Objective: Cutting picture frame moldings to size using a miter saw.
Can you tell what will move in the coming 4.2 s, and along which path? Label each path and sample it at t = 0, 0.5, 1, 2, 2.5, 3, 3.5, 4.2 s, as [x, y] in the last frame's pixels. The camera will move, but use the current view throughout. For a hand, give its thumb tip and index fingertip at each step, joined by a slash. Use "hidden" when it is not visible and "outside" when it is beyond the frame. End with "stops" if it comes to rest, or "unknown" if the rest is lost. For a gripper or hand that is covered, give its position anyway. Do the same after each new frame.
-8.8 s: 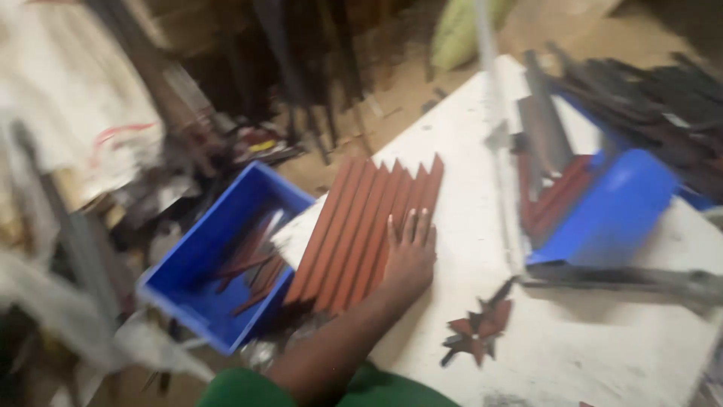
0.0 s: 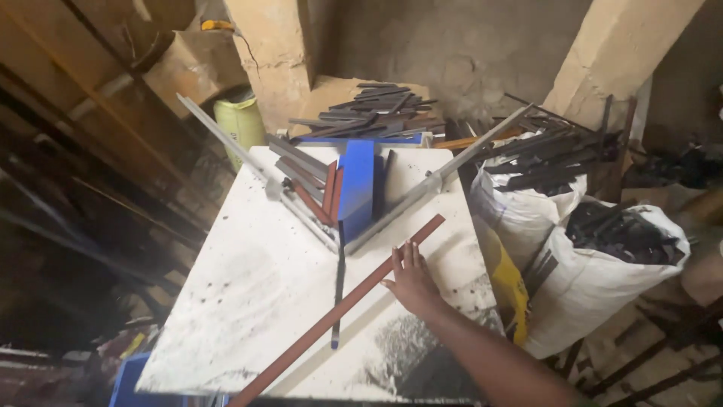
long red-brown molding strip: [337, 312] [325, 293] [348, 288] [308, 309] [259, 347] [331, 305] [336, 294] [307, 307]
right hand: [383, 283]/[398, 247] [383, 254]/[393, 246] [386, 260]/[400, 249] [389, 252]/[407, 235] [395, 292]/[406, 266] [371, 285]/[384, 259] [387, 253]/[405, 227] [380, 252]/[399, 227]

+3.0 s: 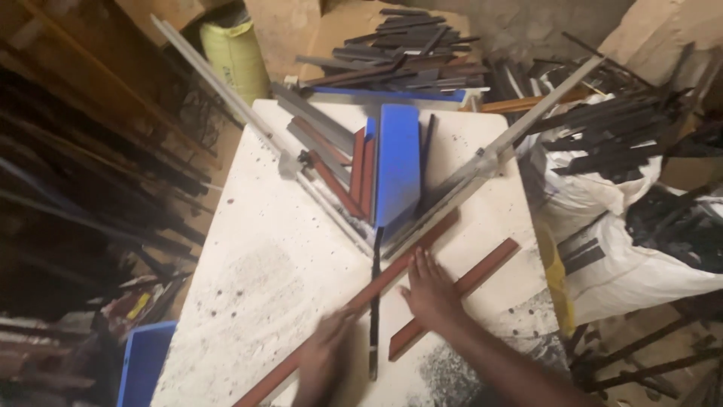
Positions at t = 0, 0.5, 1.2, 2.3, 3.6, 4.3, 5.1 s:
long red-brown molding strip: [352, 308] [356, 289] [326, 312] [366, 277] [317, 345] [353, 288] [279, 348]
short red-brown molding piece: hidden hidden hidden hidden [450, 288] [467, 294] [467, 294]
left hand: [342, 339]/[348, 318] [285, 377]/[290, 345] [280, 367]/[296, 338] [287, 368]/[289, 342] [336, 335]/[348, 320] [289, 371]/[291, 339] [276, 359]/[293, 341]
right hand: [399, 287]/[414, 255] [417, 246]/[440, 214] [411, 246]/[433, 215] [422, 242]/[444, 211] [408, 313]/[418, 278] [420, 242]/[444, 221] [413, 254]/[436, 223]

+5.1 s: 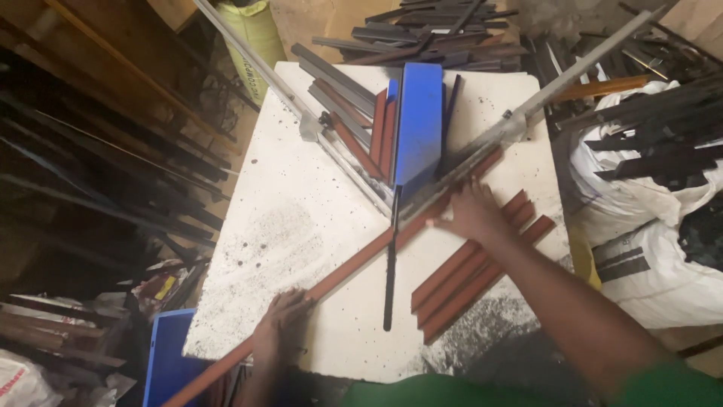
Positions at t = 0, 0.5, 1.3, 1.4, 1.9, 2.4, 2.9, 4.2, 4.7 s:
long red-brown molding strip: [296, 305] [358, 289] [359, 262] [351, 272] [324, 297] [357, 290] [389, 246] [333, 300] [381, 252]
short red-brown molding piece: [450, 197] [470, 237] [475, 248] stops
short red-brown molding piece: hidden hidden hidden hidden [455, 202] [462, 250] [474, 262] stops
left hand: [293, 315]/[310, 299] [373, 288]/[381, 276] [302, 329]/[313, 300] [300, 326]/[313, 303] [297, 331]/[315, 307] [371, 290]/[377, 275] [322, 340]/[318, 302] [338, 307]/[343, 295] [341, 299]/[345, 282]
right hand: [429, 222]/[454, 193] [413, 284]/[431, 249] [429, 217]/[460, 188] [428, 218]/[458, 187] [432, 231]/[455, 198] [414, 280]/[428, 244] [457, 200]/[467, 195] [438, 257]/[449, 232] [448, 213]/[457, 205]

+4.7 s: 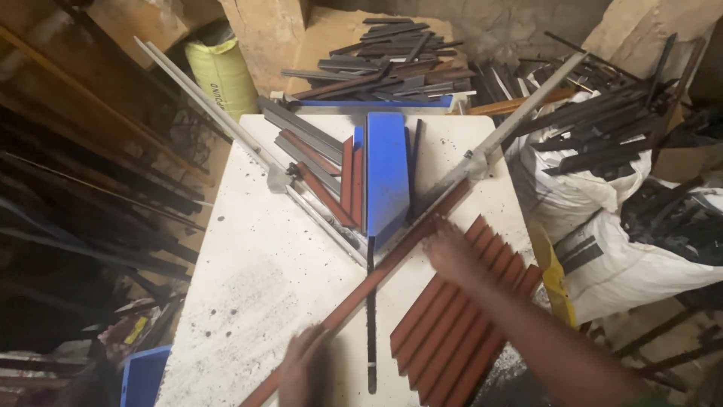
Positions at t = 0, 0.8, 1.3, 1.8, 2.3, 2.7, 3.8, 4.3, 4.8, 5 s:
long red-brown molding strip: [359, 296] [340, 309] [297, 365] [403, 260] [416, 242] [416, 248] [440, 253] [352, 253] [352, 237] [349, 229]
short red-brown molding piece: [495, 336] [495, 336] [495, 336] [495, 336] [495, 336] [495, 336] hidden hidden [527, 318] [505, 321]
left hand: [321, 352]/[324, 333] [285, 383]/[299, 359] [304, 375]/[314, 351] [338, 322]/[342, 311] [254, 371]/[249, 355] [247, 378]/[251, 360] [363, 357]/[372, 345] [355, 266]/[334, 248] [347, 257]/[335, 221] [356, 247]/[333, 210]
right hand: [422, 250]/[429, 241] [407, 259]/[430, 229] [424, 292]/[430, 265] [408, 277]/[420, 259] [408, 259]/[428, 221] [408, 264]/[429, 246] [476, 240]/[473, 232] [443, 296]/[439, 282] [541, 326]/[535, 313] [533, 300]/[527, 286]

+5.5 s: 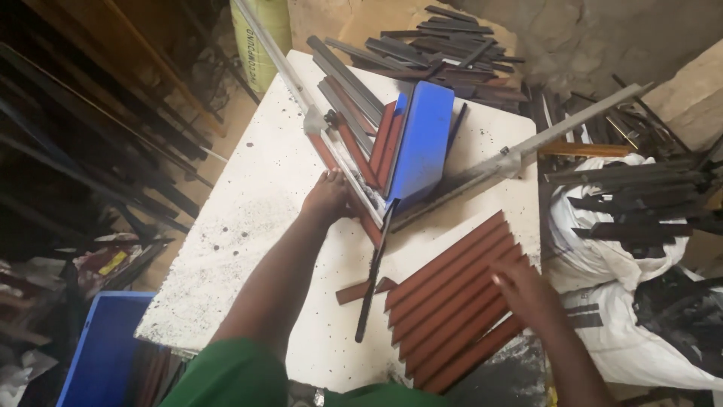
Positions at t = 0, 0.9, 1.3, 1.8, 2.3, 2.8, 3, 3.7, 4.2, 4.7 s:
long red-brown molding strip: [345, 189] [202, 322] stops
short red-brown molding piece: [480, 352] [480, 352] [480, 352] [480, 352] [480, 352] [480, 352] [480, 352] [503, 356] [505, 376] [505, 376]
short red-brown molding piece: [456, 292] [456, 292] [456, 292] [456, 292] [456, 292] [456, 292] [456, 292] [456, 292] [451, 308] [384, 296]
short red-brown molding piece: [450, 275] [450, 275] [450, 275] [450, 275] [438, 315] [348, 289] [349, 263] [353, 210] [340, 203] [230, 344]
short red-brown molding piece: [445, 259] [356, 268] [353, 228] [348, 196] [300, 248] [234, 300] stops
left hand: [355, 221]/[344, 174] [354, 283]/[338, 256] [338, 231]/[335, 202] [355, 220]/[340, 171] [328, 260]/[301, 230] [332, 324]/[317, 286] [355, 277]/[341, 249] [362, 234]/[346, 186] [357, 231]/[344, 189] [287, 338]/[278, 312]
right hand: [497, 281]/[493, 264] [421, 309]/[418, 296] [578, 359]/[576, 348] [556, 323]/[557, 309] [489, 284]/[487, 269] [412, 314]/[416, 307] [428, 327]/[425, 314] [524, 337]/[524, 323] [498, 284]/[487, 266] [447, 310]/[449, 297]

